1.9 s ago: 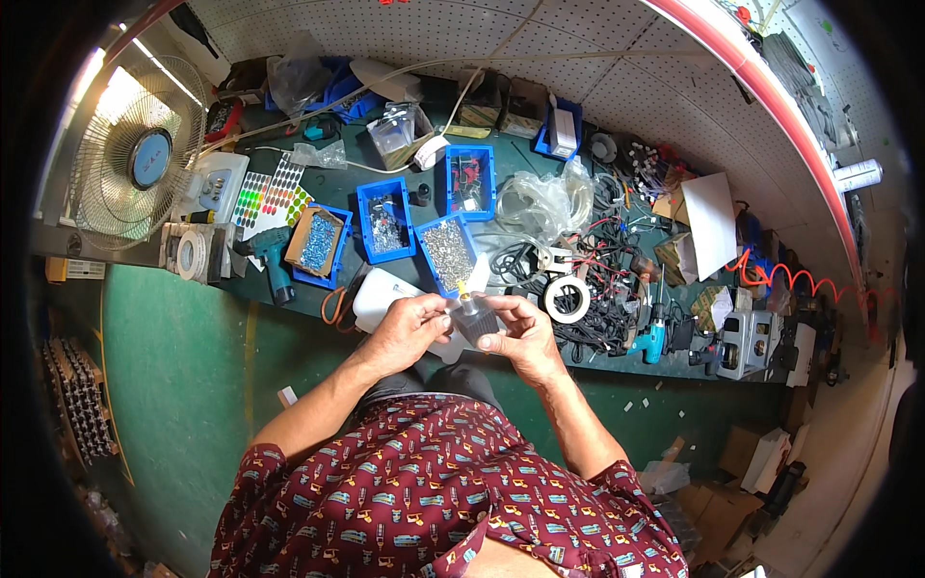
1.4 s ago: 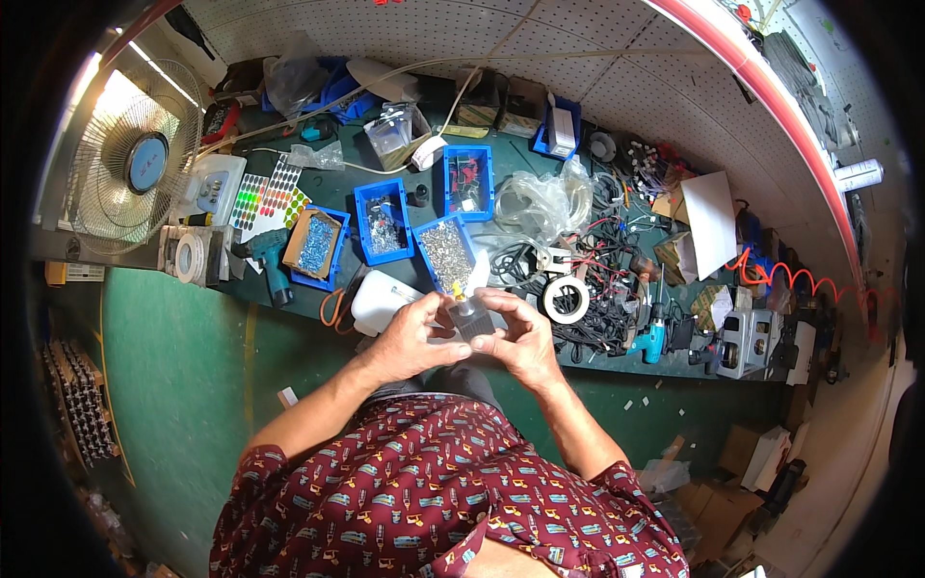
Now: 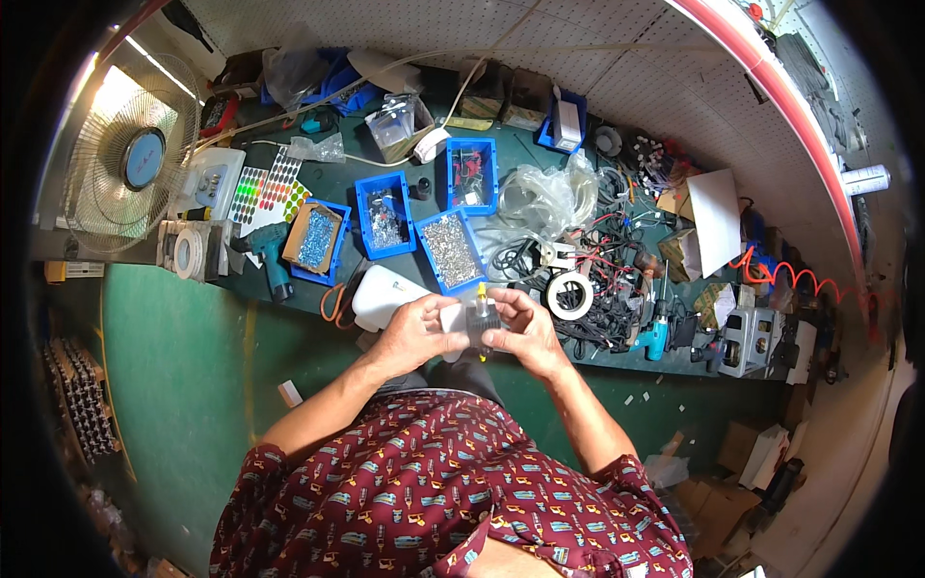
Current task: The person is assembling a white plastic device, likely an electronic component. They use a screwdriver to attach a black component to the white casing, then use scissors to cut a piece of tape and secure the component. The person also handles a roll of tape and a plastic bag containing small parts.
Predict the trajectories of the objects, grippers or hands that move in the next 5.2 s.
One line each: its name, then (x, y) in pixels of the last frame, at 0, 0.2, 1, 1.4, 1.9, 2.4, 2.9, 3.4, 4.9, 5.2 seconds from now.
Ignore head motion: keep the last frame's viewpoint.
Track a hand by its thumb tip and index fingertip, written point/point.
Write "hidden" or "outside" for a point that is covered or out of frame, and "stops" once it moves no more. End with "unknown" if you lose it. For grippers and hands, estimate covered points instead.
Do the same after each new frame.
black ribbed component with yellow-tipped ends: (481, 322) (464, 321) (450, 314) (447, 314) (448, 315) (448, 315) (447, 314) (447, 315) (461, 321) (467, 332)
left hand: (462, 342)/(460, 305) (452, 334)/(458, 322) (442, 342)/(439, 316) (418, 351)/(424, 309) (420, 350)/(419, 289) (416, 349)/(416, 281) (417, 349)/(421, 281) (417, 349)/(426, 291) (463, 311)/(459, 309) (458, 315)/(458, 314)
right hand: (485, 338)/(488, 294) (466, 333)/(472, 299) (450, 319)/(446, 293) (447, 321)/(443, 295) (447, 324)/(440, 306) (448, 322)/(443, 305) (446, 320)/(447, 298) (447, 323)/(450, 309) (456, 338)/(467, 301) (460, 349)/(469, 306)

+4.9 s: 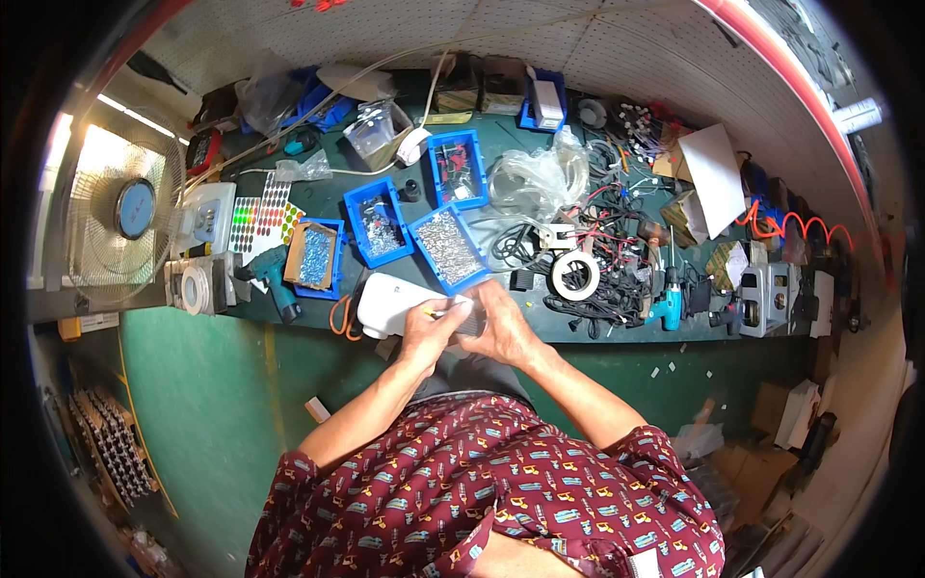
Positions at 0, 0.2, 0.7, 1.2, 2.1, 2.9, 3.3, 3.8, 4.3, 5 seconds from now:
black ribbed component with yellow-tipped ends: (465, 316) (474, 326) (585, 327) (628, 369) (621, 276) (590, 279) (584, 289) (592, 310) (582, 319) (600, 293)
roll of whitish tape: (575, 275) (575, 275) (575, 275) (568, 274) (586, 311) (555, 331) (536, 321) (527, 307) (523, 311) (545, 341)
left hand: (466, 307)/(463, 305) (462, 311)/(464, 310) (549, 305)/(541, 296) (550, 281)/(549, 259) (573, 320)/(581, 299) (534, 338)/(544, 324) (533, 337)/(535, 291) (528, 334)/(524, 281) (523, 340)/(520, 287) (534, 355)/(553, 336)
right hand: (463, 334)/(468, 296) (469, 345)/(472, 301) (571, 342)/(591, 319) (627, 378)/(634, 361) (630, 287)/(624, 264) (595, 287)/(590, 273) (595, 298)/(588, 283) (603, 329)/(596, 292) (592, 342)/(583, 303) (623, 302)/(599, 276)

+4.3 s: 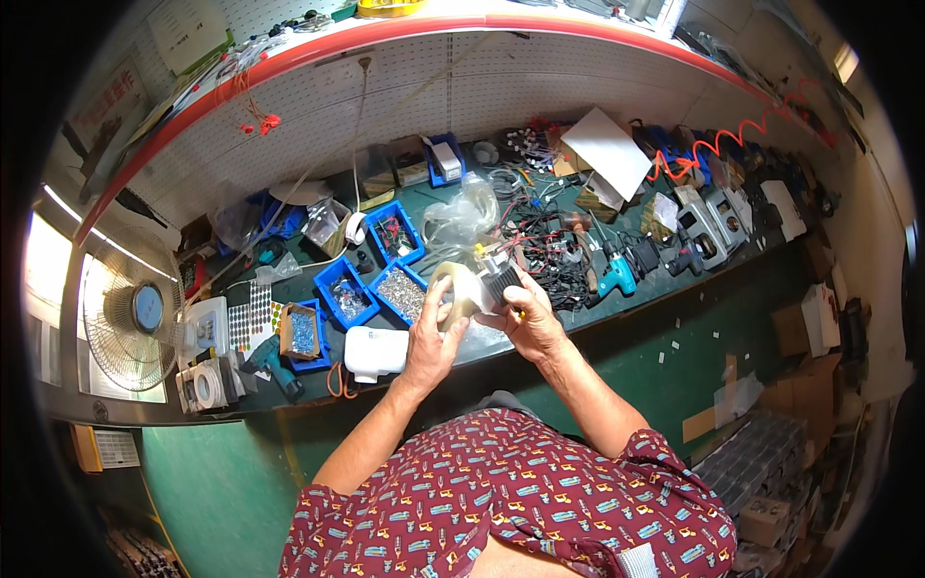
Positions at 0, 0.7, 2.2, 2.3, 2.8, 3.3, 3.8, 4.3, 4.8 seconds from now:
black ribbed component with yellow-tipped ends: (499, 280) (508, 258) (518, 235) (516, 235) (514, 237) (517, 249) (514, 251) (517, 248) (518, 235)
roll of whitish tape: (452, 293) (478, 309) (511, 275) (501, 276) (493, 276) (495, 301) (485, 297) (498, 293) (502, 310)
left hand: (466, 320)/(445, 278) (480, 330)/(486, 305) (502, 258)/(485, 238) (492, 266)/(458, 240) (494, 265)/(491, 259) (495, 258)/(496, 267) (488, 245)/(497, 258) (501, 240)/(512, 259) (504, 257)/(504, 268)
right hand: (510, 289)/(499, 272) (527, 254)/(502, 248) (536, 225)/(516, 225) (535, 226)/(514, 226) (531, 227)/(512, 228) (519, 266)/(517, 223) (523, 270)/(501, 232) (519, 269)/(508, 230) (510, 257)/(511, 218)

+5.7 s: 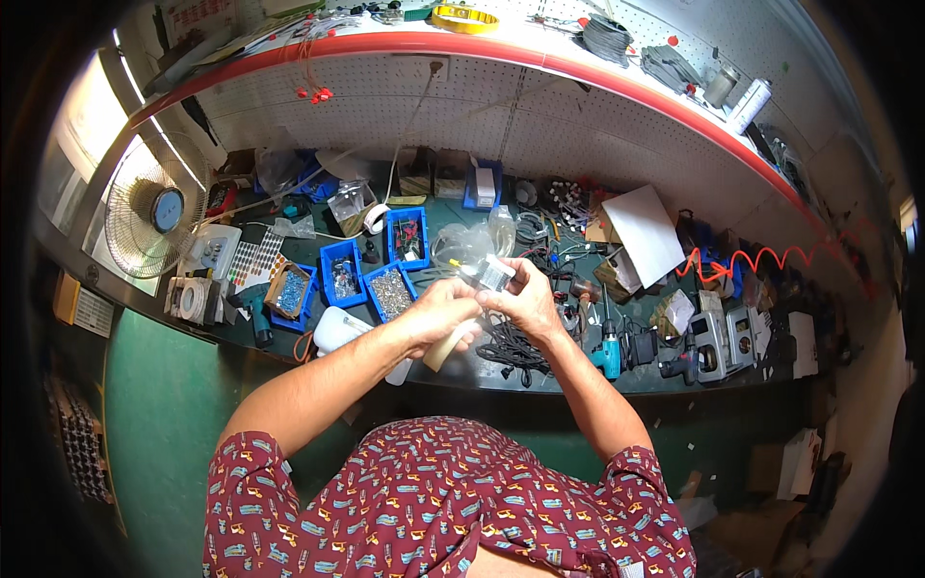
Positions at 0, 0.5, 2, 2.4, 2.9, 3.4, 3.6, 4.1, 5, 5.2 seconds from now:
black ribbed component with yellow-tipped ends: (494, 276) (515, 258) (515, 273) (508, 279) (524, 278) (515, 309) (506, 330) (508, 348) (491, 344) (486, 343)
roll of whitish tape: (451, 342) (445, 332) (478, 293) (480, 298) (487, 302) (482, 337) (480, 348) (476, 373) (451, 341) (447, 336)
orange-handled scissors: (305, 345) (305, 345) (305, 345) (305, 345) (305, 345) (305, 345) (305, 345) (301, 342) (322, 388) (413, 387)
left hand: (479, 306)/(477, 306) (479, 291)/(475, 299) (494, 286)/(488, 274) (495, 293)/(497, 275) (500, 302)/(502, 286) (498, 321)/(506, 302) (497, 351)/(503, 339) (318, 364)/(313, 355) (336, 404)/(338, 406) (421, 419)/(429, 403)
right hand: (481, 295)/(497, 265) (513, 253)/(515, 243) (532, 256)/(507, 264) (530, 261)/(508, 268) (516, 281)/(517, 280) (513, 298)/(508, 298) (490, 352)/(496, 319) (495, 348)/(500, 347) (495, 334)/(487, 341) (490, 330)/(482, 335)

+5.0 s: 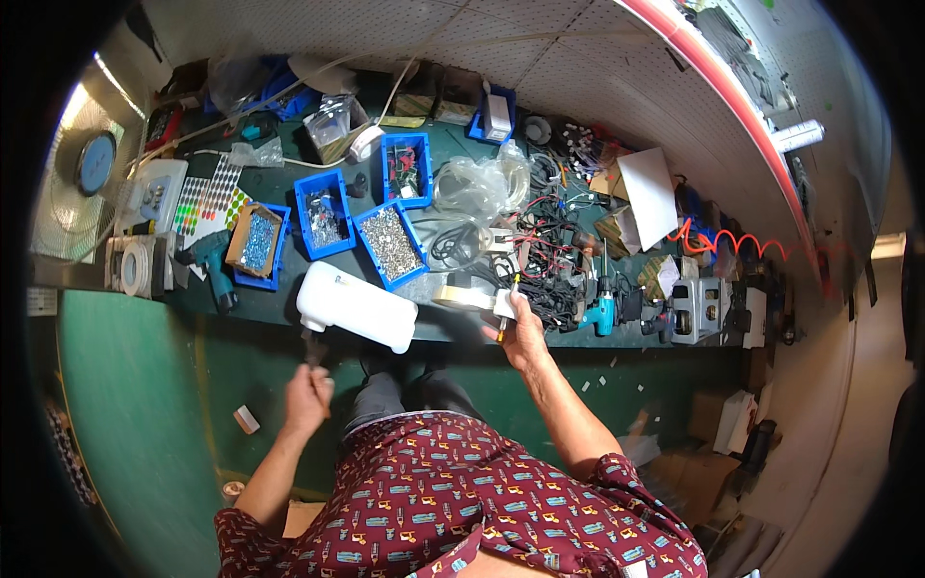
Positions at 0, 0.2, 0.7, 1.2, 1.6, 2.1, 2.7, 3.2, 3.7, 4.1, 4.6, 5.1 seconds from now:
black ribbed component with yellow-tipped ends: (507, 303) (502, 302) (498, 309) (504, 313) (513, 307) (514, 286) (535, 272) (507, 295) (437, 323) (414, 316) (424, 313) (424, 323)
roll of whitish tape: (461, 298) (456, 291) (455, 303) (455, 300) (463, 298) (466, 295) (481, 271) (460, 284) stops
orange-handled scissors: (312, 361) (430, 360) (475, 348) (479, 340) (486, 341) (459, 356) (457, 323) (452, 331) stops
left hand: (327, 375)/(327, 375) (434, 390)/(437, 367) (486, 361)/(486, 359) (482, 352)/(480, 354) (491, 348)/(492, 347) (452, 379)/(442, 372) (443, 337)/(443, 317) (498, 307)/(491, 287) (426, 327)/(426, 316) (382, 317)/(384, 299) (388, 312)/(389, 302) (377, 324)/(369, 320)
right hand: (515, 294)/(500, 298) (509, 290)/(494, 291) (505, 301)/(490, 303) (515, 301)/(499, 303) (529, 295)/(498, 299) (530, 276)/(498, 272) (552, 261)/(516, 259) (500, 301)/(501, 286) (435, 345)/(430, 302) (413, 342)/(410, 299) (416, 339)/(424, 298) (416, 348)/(417, 311)

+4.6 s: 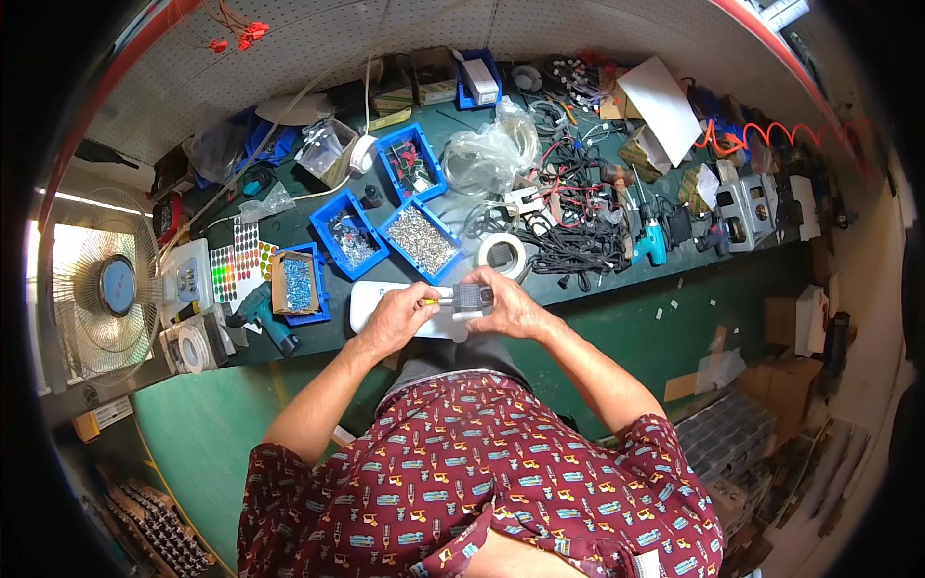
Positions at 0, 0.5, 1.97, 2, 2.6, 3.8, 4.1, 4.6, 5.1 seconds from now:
black ribbed component with yellow-tipped ends: (471, 299) (474, 308) (499, 285) (498, 281) (500, 291) (472, 296) (458, 293) (456, 293) (449, 280)
left hand: (436, 310)/(435, 300) (430, 323)/(422, 321) (395, 266)/(382, 259) (399, 276)/(386, 269) (404, 270)/(389, 263) (367, 288)/(369, 281) (367, 293)/(352, 273) (371, 292)/(341, 269) (396, 306)/(368, 269)
right hand: (470, 327)/(467, 284) (472, 335)/(464, 299) (494, 287)/(495, 266) (494, 284)/(494, 262) (497, 294)/(491, 277) (477, 288)/(473, 286) (466, 283)/(456, 287) (465, 280)/(451, 285) (452, 272)/(446, 274)

